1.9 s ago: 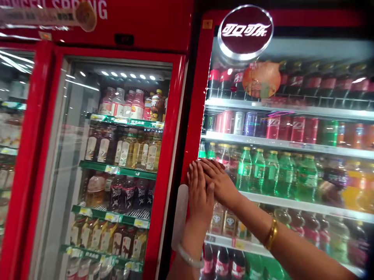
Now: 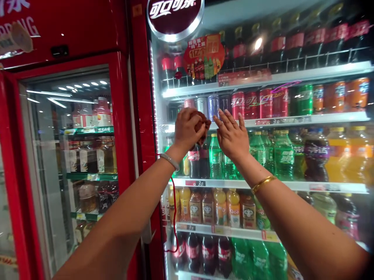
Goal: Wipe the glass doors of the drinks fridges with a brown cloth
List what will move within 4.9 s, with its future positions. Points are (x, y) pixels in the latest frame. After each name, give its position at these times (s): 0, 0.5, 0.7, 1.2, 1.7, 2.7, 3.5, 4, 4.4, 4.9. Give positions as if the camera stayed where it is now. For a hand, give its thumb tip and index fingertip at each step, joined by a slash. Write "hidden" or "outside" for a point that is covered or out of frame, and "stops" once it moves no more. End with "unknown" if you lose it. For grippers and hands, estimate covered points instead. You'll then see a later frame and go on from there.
brown cloth: (202, 128) (207, 127) (213, 137) (215, 133) (240, 129) (241, 120) (271, 130) (291, 126) (320, 132) (337, 129)
left hand: (207, 129)/(206, 127) (208, 128)/(208, 125) (216, 138)/(218, 134) (219, 134)/(219, 132) (237, 128)/(237, 125) (245, 119)/(248, 117) (267, 131)/(276, 122) (289, 128)/(299, 120) (311, 135)/(324, 129) (325, 132)/(343, 123)
right hand: (218, 130)/(213, 115) (220, 130)/(215, 115) (218, 131)/(214, 116) (229, 132)/(222, 118) (241, 123)/(239, 108) (267, 124)/(263, 107) (274, 123)/(272, 106) (309, 122)/(305, 105) (321, 124)/(317, 106) (341, 121)/(340, 102)

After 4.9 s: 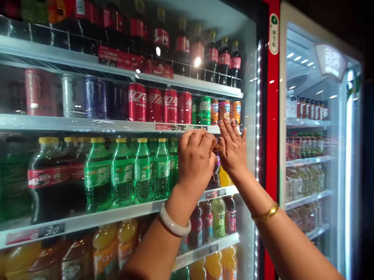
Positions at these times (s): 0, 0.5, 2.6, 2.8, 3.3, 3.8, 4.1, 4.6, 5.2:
brown cloth: (214, 146) (226, 144) (255, 158) (250, 162) (252, 170) (236, 175) (217, 199) (194, 208) (177, 212)
left hand: (208, 149)/(217, 141) (223, 141)/(230, 136) (203, 207)/(189, 191) (239, 172)/(235, 147) (223, 180)/(224, 160) (198, 186)/(203, 165) (179, 192)/(184, 170) (157, 206)/(164, 181) (119, 216)/(123, 189)
right hand: (221, 138)/(220, 120) (229, 142)/(227, 125) (246, 167)/(255, 149) (238, 170)/(247, 152) (240, 177)/(249, 162) (226, 183)/(237, 165) (208, 208)/(210, 193) (186, 218)/(184, 203) (170, 223)/(170, 200)

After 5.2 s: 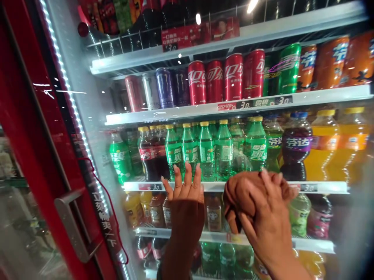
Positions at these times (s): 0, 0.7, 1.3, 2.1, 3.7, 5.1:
brown cloth: (251, 196) (218, 190) (201, 202) (154, 208) (182, 242) (236, 259)
left hand: (195, 187)/(197, 167) (194, 198)/(193, 175) (181, 202)/(182, 181) (143, 216)/(142, 195) (171, 243)/(168, 227) unknown
right hand: (241, 204)/(244, 183) (210, 200)/(210, 182) (196, 215)/(190, 198) (149, 220)/(151, 203) (182, 251)/(178, 237) (240, 268)/(234, 250)

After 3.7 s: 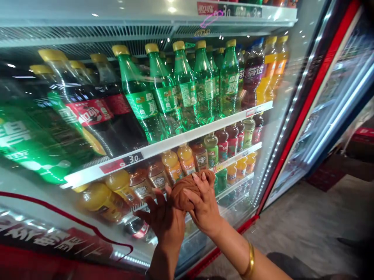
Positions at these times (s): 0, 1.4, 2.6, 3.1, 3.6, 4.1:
brown cloth: (188, 191) (230, 176) (229, 161) (233, 156) (238, 159) (241, 157)
right hand: (190, 199)/(184, 190) (231, 180)/(229, 170) (230, 171)/(236, 155) (232, 166)/(239, 151) (235, 168)/(241, 156) (237, 164)/(244, 151)

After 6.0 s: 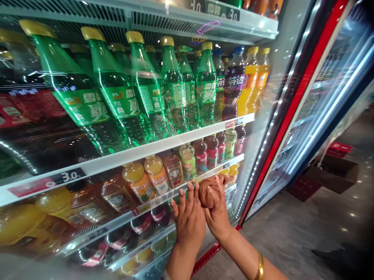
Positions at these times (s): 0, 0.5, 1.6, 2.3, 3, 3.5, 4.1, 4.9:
brown cloth: (209, 191) (199, 189) (227, 185) (239, 173) (244, 168) (254, 167) (250, 177) (243, 190)
left hand: (200, 201)/(196, 186) (187, 210)/(186, 196) (210, 193)/(214, 182) (225, 182)/(228, 172) (233, 179)/(232, 166) (234, 178)/(238, 168) (235, 179)/(243, 172) (254, 213)/(242, 188)
right hand: (204, 199)/(208, 188) (199, 198)/(198, 192) (224, 189)/(221, 183) (233, 181)/(236, 174) (244, 174)/(242, 169) (249, 173)/(251, 167) (243, 180)/(251, 176) (239, 205)/(242, 190)

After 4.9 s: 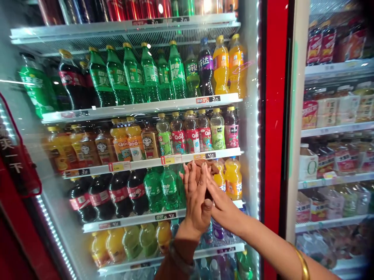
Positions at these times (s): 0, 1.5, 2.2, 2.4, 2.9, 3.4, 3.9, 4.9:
brown cloth: (206, 171) (189, 177) (164, 174) (188, 180) (184, 188) (172, 195) (160, 186) (129, 180)
left hand: (209, 200)/(203, 167) (189, 183)/(184, 168) (171, 184)/(166, 169) (191, 191)/(195, 177) (183, 197)/(191, 182) (171, 202)/(169, 187) (163, 197)/(158, 182) (137, 189)/(119, 176)
right hand: (204, 196)/(204, 170) (200, 177)/(198, 162) (200, 182)/(197, 169) (200, 183)/(198, 169) (199, 185)/(198, 171) (200, 187)/(198, 172) (199, 187)/(197, 172) (163, 188)/(155, 174)

